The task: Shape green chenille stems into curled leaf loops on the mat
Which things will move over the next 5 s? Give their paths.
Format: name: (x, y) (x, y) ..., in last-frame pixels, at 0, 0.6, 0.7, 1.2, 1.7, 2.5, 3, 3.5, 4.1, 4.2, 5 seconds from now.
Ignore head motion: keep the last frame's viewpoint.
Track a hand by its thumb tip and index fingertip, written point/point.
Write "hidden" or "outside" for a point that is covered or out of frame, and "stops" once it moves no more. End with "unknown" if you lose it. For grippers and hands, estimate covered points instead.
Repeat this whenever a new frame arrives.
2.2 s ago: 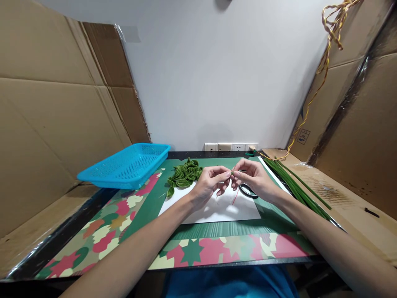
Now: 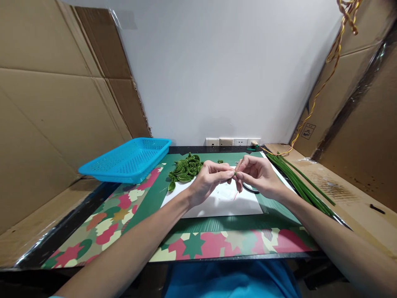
left hand: (235, 174)/(239, 182) (236, 169)/(239, 177) (236, 167)/(237, 175) (237, 168)/(234, 180) (234, 170)/(233, 183) (234, 172)/(234, 176) (233, 169)/(235, 174) (233, 172)/(234, 177) (231, 174)/(233, 174) stops
right hand: (238, 177)/(242, 176) (238, 171)/(239, 171) (238, 169)/(236, 168) (237, 166)/(237, 169) (236, 168)/(239, 173) (238, 173)/(242, 177) (235, 172)/(234, 171) (231, 173)/(231, 174) (234, 172)/(229, 172) (235, 170)/(230, 170) (229, 169)/(230, 173)

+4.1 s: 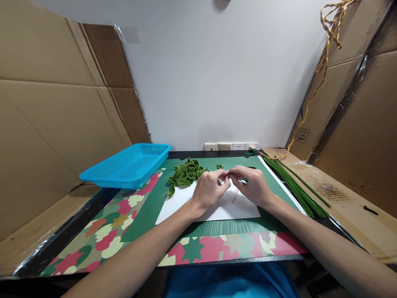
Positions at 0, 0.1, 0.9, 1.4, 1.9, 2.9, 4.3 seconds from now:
left hand: (229, 178)/(231, 178) (232, 176)/(233, 176) (235, 175)/(231, 177) (236, 175)/(234, 178) (236, 178)/(230, 183) (229, 176)/(225, 183) (232, 172)/(230, 177)
right hand: (233, 176)/(227, 176) (233, 174)/(228, 174) (227, 173)/(229, 177) (232, 173)/(231, 175) (232, 174)/(232, 177) (225, 173)/(224, 178) (234, 171)/(229, 173)

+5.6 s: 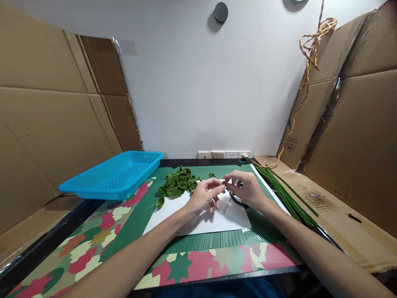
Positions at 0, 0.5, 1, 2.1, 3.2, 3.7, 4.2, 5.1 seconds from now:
small green chenille leaf loop: (224, 183) (193, 163) (191, 163) hidden hidden hidden hidden hidden
long green chenille stem: hidden hidden hidden hidden (273, 175) (274, 154) (234, 182) (231, 172)
left hand: (227, 185)/(223, 187) (197, 165)/(194, 167) (190, 166)/(188, 167) (187, 168)/(188, 169) (191, 173)/(193, 175) (193, 174)/(196, 176) (211, 179)/(213, 176) (203, 190)/(207, 193)
right hand: (227, 183)/(222, 180) (255, 168)/(254, 170) (262, 165)/(261, 168) (269, 177)/(272, 175) (273, 177)/(271, 177) (270, 155)/(270, 153) (227, 181)/(219, 177) (240, 171)/(242, 175)

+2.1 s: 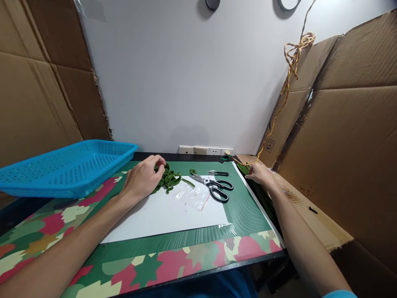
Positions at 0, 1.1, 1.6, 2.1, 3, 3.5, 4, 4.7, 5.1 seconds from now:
long green chenille stem: hidden (252, 175) (253, 155) (214, 181) (211, 170) (202, 163) (200, 159) (201, 163) (199, 164)
left hand: (163, 165)/(165, 166) (168, 171)/(170, 172) (170, 172)/(173, 174) (189, 178)/(192, 175) (181, 189)/(184, 192) (188, 180)/(183, 192) (196, 179)/(198, 191) (201, 187)/(204, 198) (198, 188)/(200, 193)
right hand: (248, 176)/(250, 175) (251, 177)/(249, 177) (250, 155)/(250, 154) (206, 180)/(198, 176) (220, 170)/(222, 174) (212, 175)/(220, 184) (200, 178)/(204, 184) (194, 186)/(198, 179) (192, 186)/(197, 175)

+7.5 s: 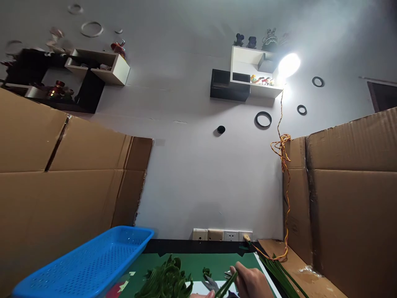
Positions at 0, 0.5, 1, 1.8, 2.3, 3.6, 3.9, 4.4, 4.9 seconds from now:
long green chenille stem: (236, 273) (238, 278) (241, 283) (253, 290) outside (254, 290) (253, 297) outside outside

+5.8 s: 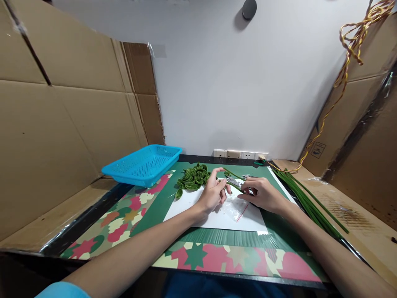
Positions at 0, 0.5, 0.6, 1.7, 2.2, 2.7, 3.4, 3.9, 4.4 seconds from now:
long green chenille stem: (246, 189) (247, 192) (247, 192) (247, 191) (241, 187) (237, 201) (248, 207) (252, 203) (248, 188)
left hand: (229, 177)/(228, 172) (230, 177)/(231, 173) (230, 177)/(231, 173) (230, 175)/(231, 180) (227, 172)/(225, 176) (232, 178)/(232, 179) (234, 179)/(231, 182) (233, 180)/(232, 180) (230, 175)/(230, 179)
right hand: (240, 195)/(245, 197) (242, 193)/(248, 200) (242, 193)/(249, 200) (241, 187)/(237, 172) (249, 176)/(251, 157) (241, 185)/(234, 178) (240, 186)/(232, 183) (241, 187)/(236, 191) (243, 186)/(237, 172)

